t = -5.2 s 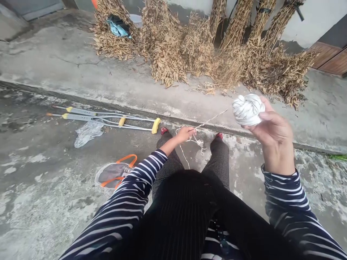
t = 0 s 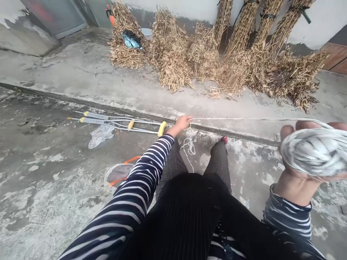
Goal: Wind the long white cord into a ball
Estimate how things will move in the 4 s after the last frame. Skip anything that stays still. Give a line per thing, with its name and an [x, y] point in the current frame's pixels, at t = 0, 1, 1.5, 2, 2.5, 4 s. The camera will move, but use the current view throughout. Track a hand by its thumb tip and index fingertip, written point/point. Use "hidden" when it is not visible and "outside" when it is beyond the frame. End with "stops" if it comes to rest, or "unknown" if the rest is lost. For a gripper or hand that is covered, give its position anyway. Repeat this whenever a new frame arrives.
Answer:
white cord, partly wound into a ball: [314, 152] [225, 136] [226, 134] [221, 136] [219, 135] [320, 91]
left hand: [191, 120]/[192, 123] [215, 122]/[215, 127] [217, 126]/[208, 133] [208, 132]/[206, 134] [210, 127]/[209, 130] [194, 123]/[194, 125]
right hand: outside/[338, 131] [228, 143]/[226, 129] [226, 138]/[224, 126] [223, 141]/[219, 129] [222, 143]/[218, 125] unknown

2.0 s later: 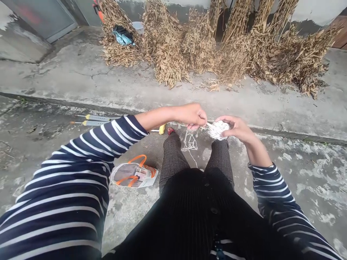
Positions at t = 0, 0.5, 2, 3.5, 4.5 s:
white cord, partly wound into a ball: [218, 130] [216, 130] [328, 72] [232, 107] [241, 128]
left hand: [204, 128]/[203, 130] [206, 122]/[206, 125] [192, 119]/[193, 120] [213, 108]/[215, 101] [220, 125]/[220, 127]

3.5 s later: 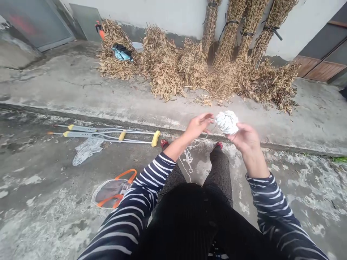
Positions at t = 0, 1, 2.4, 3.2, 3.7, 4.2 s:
white cord, partly wound into a ball: [227, 122] [236, 140] [293, 88] [249, 108] [230, 112] [217, 127]
left hand: [209, 122]/[211, 116] [217, 138]/[217, 139] [187, 141]/[186, 145] [196, 135]/[198, 132] [216, 140]/[214, 147] [200, 144]/[198, 152]
right hand: [235, 125]/[231, 112] [242, 144]/[237, 129] unknown

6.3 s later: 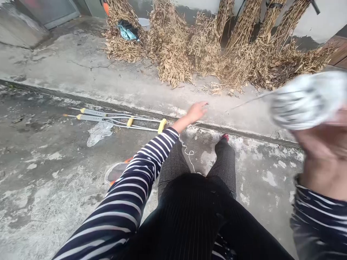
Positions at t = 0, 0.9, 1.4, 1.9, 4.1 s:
white cord, partly wound into a ball: hidden [244, 116] [255, 118] [247, 132] [284, 103]
left hand: [205, 111]/[209, 105] [201, 146]/[201, 151] [215, 124]/[219, 117] [221, 129]/[221, 132] [214, 117]/[218, 109]

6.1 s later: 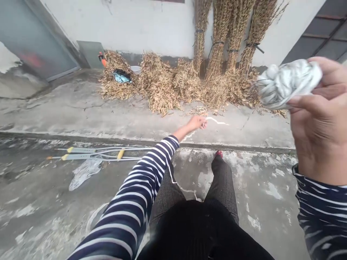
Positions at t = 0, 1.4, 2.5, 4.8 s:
white cord, partly wound into a ball: [287, 84] [218, 112] [226, 112] [230, 127]
left hand: [206, 120]/[207, 124] [198, 150]/[199, 154] [195, 154]/[196, 157] [185, 150]/[186, 152]
right hand: [283, 98]/[311, 62] [217, 118]/[221, 106] [223, 119]/[226, 107] unknown

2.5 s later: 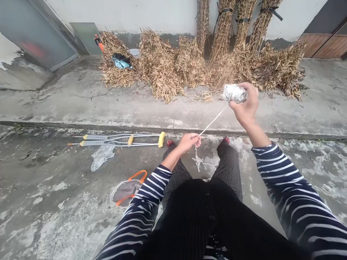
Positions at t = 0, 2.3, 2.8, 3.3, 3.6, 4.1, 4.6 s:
white cord, partly wound into a ball: [234, 93] [237, 111] [231, 106] [305, 36] [233, 74] [226, 85] [251, 62]
left hand: [201, 138]/[201, 141] [190, 135]/[191, 137] [152, 121]/[152, 120] [191, 129]/[188, 129] [205, 112]/[207, 109] [224, 99]/[224, 105] [211, 118]/[212, 122]

